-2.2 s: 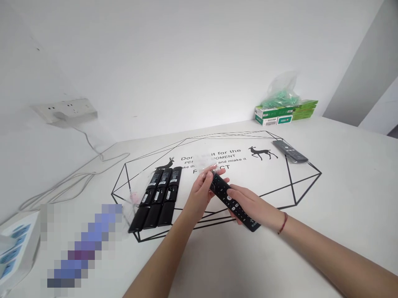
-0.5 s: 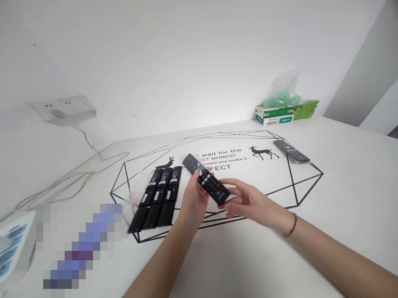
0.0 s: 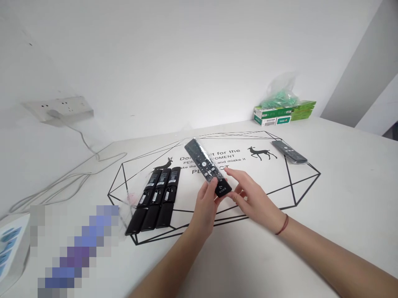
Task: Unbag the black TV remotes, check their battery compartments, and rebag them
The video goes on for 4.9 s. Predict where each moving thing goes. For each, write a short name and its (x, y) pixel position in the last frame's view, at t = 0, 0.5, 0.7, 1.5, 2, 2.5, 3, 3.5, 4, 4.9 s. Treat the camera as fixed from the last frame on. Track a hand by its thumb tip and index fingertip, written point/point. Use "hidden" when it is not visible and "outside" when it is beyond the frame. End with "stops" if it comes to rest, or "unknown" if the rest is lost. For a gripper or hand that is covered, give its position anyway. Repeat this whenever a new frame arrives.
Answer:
black TV remote: (208, 167) (210, 167) (205, 171) (194, 167) (193, 166) (197, 168) (192, 172) (206, 183) (216, 188) (211, 176)
clear plastic sleeve: (201, 160) (210, 167) (206, 173) (197, 169) (197, 169) (201, 169) (197, 174) (206, 183) (216, 188) (211, 176)
left hand: (215, 177)/(222, 178) (218, 176)/(230, 181) (208, 170)/(215, 171) (201, 168)/(203, 164) (201, 169)/(202, 164) (203, 170)/(203, 164) (198, 170)/(200, 166) (197, 171)/(212, 173) (224, 182)/(227, 191) (206, 172)/(208, 165)
right hand: (232, 192)/(223, 171) (233, 188)/(225, 182) (231, 189)/(223, 183) (236, 183)/(241, 182) (227, 193)/(232, 193) (226, 188)/(229, 192) (230, 183)/(236, 183) (234, 194)/(222, 196) (224, 212)/(223, 212) (219, 203)/(218, 197)

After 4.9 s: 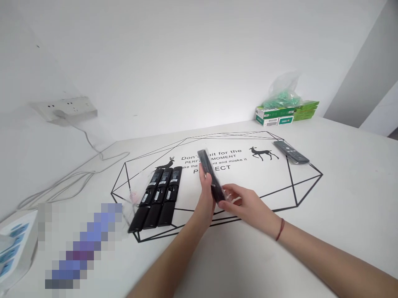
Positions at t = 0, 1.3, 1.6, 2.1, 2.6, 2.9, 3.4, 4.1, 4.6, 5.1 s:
black TV remote: (211, 176) (271, 153) (272, 152) (275, 151) (275, 155) stops
black TV remote: (173, 184) (173, 184) (173, 184) (173, 184) (174, 182) (173, 183) (179, 184) (186, 183) (174, 165) (203, 176)
black battery cover: (167, 214) (167, 214) (167, 214) (167, 214) (167, 214) (167, 214) (167, 214) (170, 216) (172, 217) (210, 198)
clear plastic sleeve: (211, 176) (271, 153) (272, 152) (275, 151) (275, 155) stops
left hand: (207, 172)/(209, 165) (234, 191)/(232, 180) (231, 191)/(234, 184) (231, 191)/(235, 189) (177, 184)/(172, 181) (179, 186)/(177, 180) (182, 184)/(180, 176) (189, 187)/(184, 170) (183, 166)/(171, 157) (195, 168)/(209, 175)
right hand: (219, 203)/(218, 197) (275, 157)/(274, 158) (275, 161)/(276, 157) (275, 158)/(278, 156) (264, 160)/(264, 160) (246, 172)/(246, 173) (186, 233)/(182, 229) (168, 244)/(161, 227) (172, 230)/(167, 221) (216, 211)/(209, 200)

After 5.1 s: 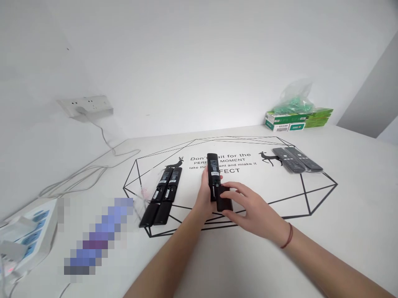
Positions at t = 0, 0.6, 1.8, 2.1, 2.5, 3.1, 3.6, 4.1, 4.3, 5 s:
black TV remote: (215, 176) (219, 178) (221, 177) (233, 176) (232, 180) (232, 180) (226, 184) (225, 186) (223, 189) (221, 191)
clear plastic sleeve: hidden hidden hidden hidden hidden (147, 169) (148, 157) (166, 163) (164, 162) (178, 156)
left hand: (207, 168)/(219, 175) (212, 173)/(227, 176) (224, 175)/(212, 167) (232, 182)/(230, 171) (155, 181)/(150, 172) (144, 184)/(141, 174) (156, 159)/(154, 161) (158, 163)/(156, 164) (154, 163)/(154, 163) (175, 156)/(181, 160)
right hand: (227, 211)/(221, 200) (227, 203)/(219, 196) (228, 204)/(223, 187) (226, 200)/(224, 183) (225, 200)/(227, 189) (225, 202)/(226, 191) (229, 208)/(226, 199) (233, 208)/(230, 201) (232, 209)/(230, 204) (232, 216)/(228, 207)

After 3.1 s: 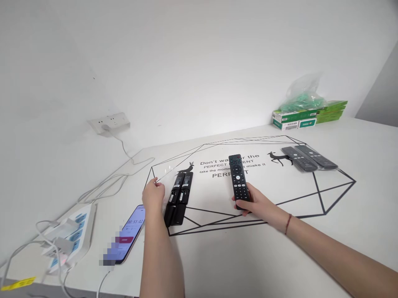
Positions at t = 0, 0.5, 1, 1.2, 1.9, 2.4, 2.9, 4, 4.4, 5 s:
black TV remote: (240, 180) (235, 184) (234, 187) (233, 189) (230, 192) (230, 187) (224, 179) (235, 170) (237, 165) (241, 167)
clear plastic sleeve: (163, 174) (163, 163) (179, 167) (178, 167) (189, 161) (204, 157) (211, 162) (236, 172) (238, 167) (241, 170)
left hand: (162, 187)/(158, 178) (170, 164)/(169, 166) (172, 168)/(171, 169) (169, 168)/(169, 168) (187, 161)/(192, 164) (222, 172)/(222, 171) (223, 172)/(224, 172) (246, 187)/(248, 185) (242, 187)/(245, 187) (238, 187)/(237, 194)
right hand: (235, 202)/(236, 192) (239, 207)/(236, 199) (243, 207)/(240, 201) (242, 208)/(240, 203) (243, 214)/(238, 206) (239, 211)/(233, 192) (232, 206)/(234, 180) (244, 188)/(240, 172) (245, 192)/(237, 178) (245, 188)/(237, 174)

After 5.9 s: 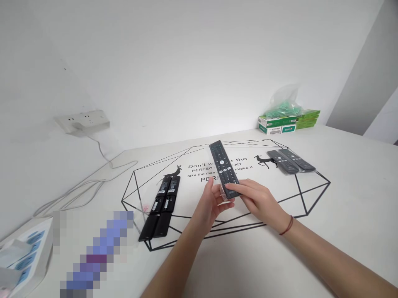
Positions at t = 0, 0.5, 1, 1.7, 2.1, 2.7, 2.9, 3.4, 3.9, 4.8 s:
black TV remote: (225, 169) (213, 166) (222, 171) (222, 173) (224, 174) (227, 172) (232, 166) (318, 150) (315, 153) (309, 160)
clear plastic sleeve: (225, 169) (213, 166) (222, 171) (222, 173) (224, 174) (227, 172) (232, 166) (318, 150) (315, 153) (309, 160)
left hand: (218, 179)/(232, 187) (227, 185)/(227, 181) (235, 195)/(233, 185) (226, 185)/(227, 183) (227, 186)/(226, 179) (225, 187)/(223, 177) (227, 187)/(222, 174) (228, 194)/(231, 193) (230, 196)/(233, 197) (157, 177)/(160, 172)
right hand: (243, 192)/(224, 189) (244, 177)/(235, 173) (231, 190)/(225, 185) (235, 183)/(233, 184) (232, 186)/(228, 185) (232, 188)/(224, 184) (238, 177)/(230, 177) (335, 157)/(327, 158) unknown

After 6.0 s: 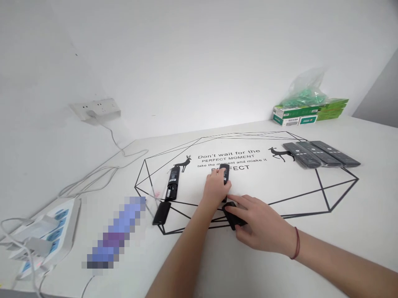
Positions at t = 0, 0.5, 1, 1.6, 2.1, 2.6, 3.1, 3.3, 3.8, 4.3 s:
black TV remote: (223, 182) (224, 177) (222, 172) (229, 173) (232, 174) (236, 171) (249, 181) (248, 184) (249, 183) (246, 187)
black battery cover: (234, 216) (251, 198) (252, 187) (241, 187) (239, 189) hidden hidden hidden hidden hidden
clear plastic sleeve: hidden hidden hidden hidden hidden hidden hidden hidden (153, 179) (186, 165)
left hand: (227, 180)/(224, 169) (230, 176)/(224, 172) (211, 164)/(227, 166) (218, 162)/(238, 168) (222, 161)/(239, 170) (234, 163)/(231, 160) (213, 162)/(215, 163) (163, 181)/(157, 175) (153, 185)/(148, 174) (171, 160)/(170, 161)
right hand: (237, 225)/(226, 214) (251, 201)/(245, 196) (249, 191)/(244, 184) (241, 199)/(235, 178) (245, 198)/(235, 183) (243, 195)/(238, 177) (246, 192)/(248, 187) (247, 194)/(250, 190) (246, 193)/(250, 190) (244, 195)/(246, 193)

